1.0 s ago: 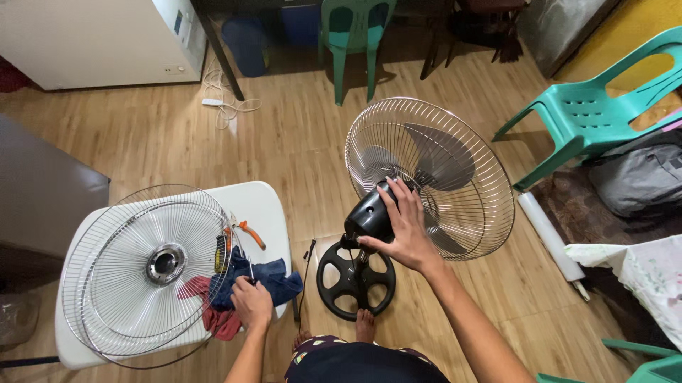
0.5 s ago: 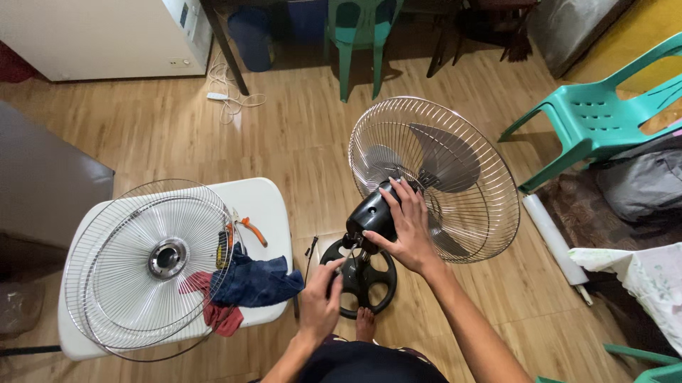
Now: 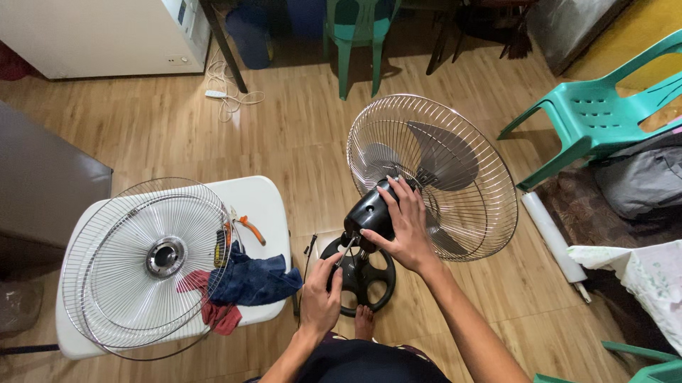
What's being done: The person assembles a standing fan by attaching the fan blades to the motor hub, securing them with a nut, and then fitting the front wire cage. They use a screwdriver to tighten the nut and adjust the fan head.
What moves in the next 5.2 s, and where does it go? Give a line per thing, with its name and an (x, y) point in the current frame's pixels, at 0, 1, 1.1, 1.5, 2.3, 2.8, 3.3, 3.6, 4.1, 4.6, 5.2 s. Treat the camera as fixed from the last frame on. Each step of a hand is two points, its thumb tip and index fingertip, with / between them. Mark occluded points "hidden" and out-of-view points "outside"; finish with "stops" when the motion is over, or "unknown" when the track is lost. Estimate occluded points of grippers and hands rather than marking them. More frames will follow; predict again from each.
black-handled screwdriver: (338, 261) (334, 265) (333, 262) (333, 262) (332, 262) (333, 261) (305, 252) (340, 200) (357, 197) (347, 200) (331, 201)
left hand: (339, 269)/(341, 253) (340, 273)/(340, 252) (340, 266)/(335, 254) (339, 264)/(329, 263) (336, 266)/(322, 265) (331, 270)/(325, 264) (324, 260)/(311, 265) (357, 219)/(360, 185) (374, 206)/(376, 187) (369, 199)/(365, 195) (343, 195)/(342, 209)
right hand: (363, 235)/(381, 187) (363, 236)/(380, 187) (362, 237)/(380, 188) (364, 237)/(382, 188) (364, 237)/(381, 188) (363, 236)/(381, 188) (354, 242)/(402, 192) (362, 245)/(413, 203) (369, 234)/(419, 203) (385, 219)/(433, 190) (444, 129)/(462, 121)

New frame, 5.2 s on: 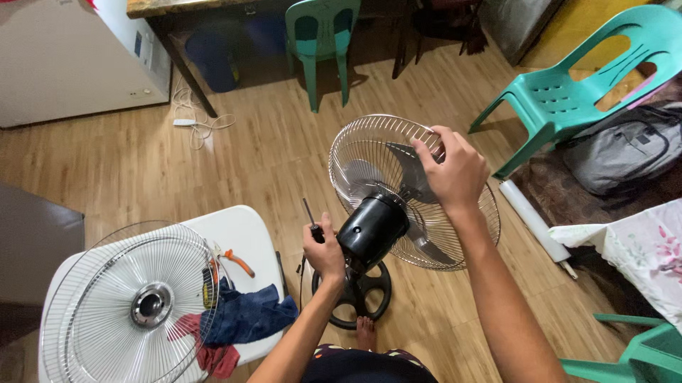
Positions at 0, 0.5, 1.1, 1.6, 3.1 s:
black-handled screwdriver: (313, 223) (305, 235) (334, 253) (338, 248) hidden
left hand: (324, 216)/(326, 229) (329, 230)/(320, 238) (370, 265)/(348, 222) (371, 262)/(357, 219) (267, 304)/(254, 297)
right hand: (415, 141)/(431, 131) (413, 142)/(429, 132) (401, 137)/(402, 119) (400, 136)/(405, 125) (436, 194)/(465, 152)

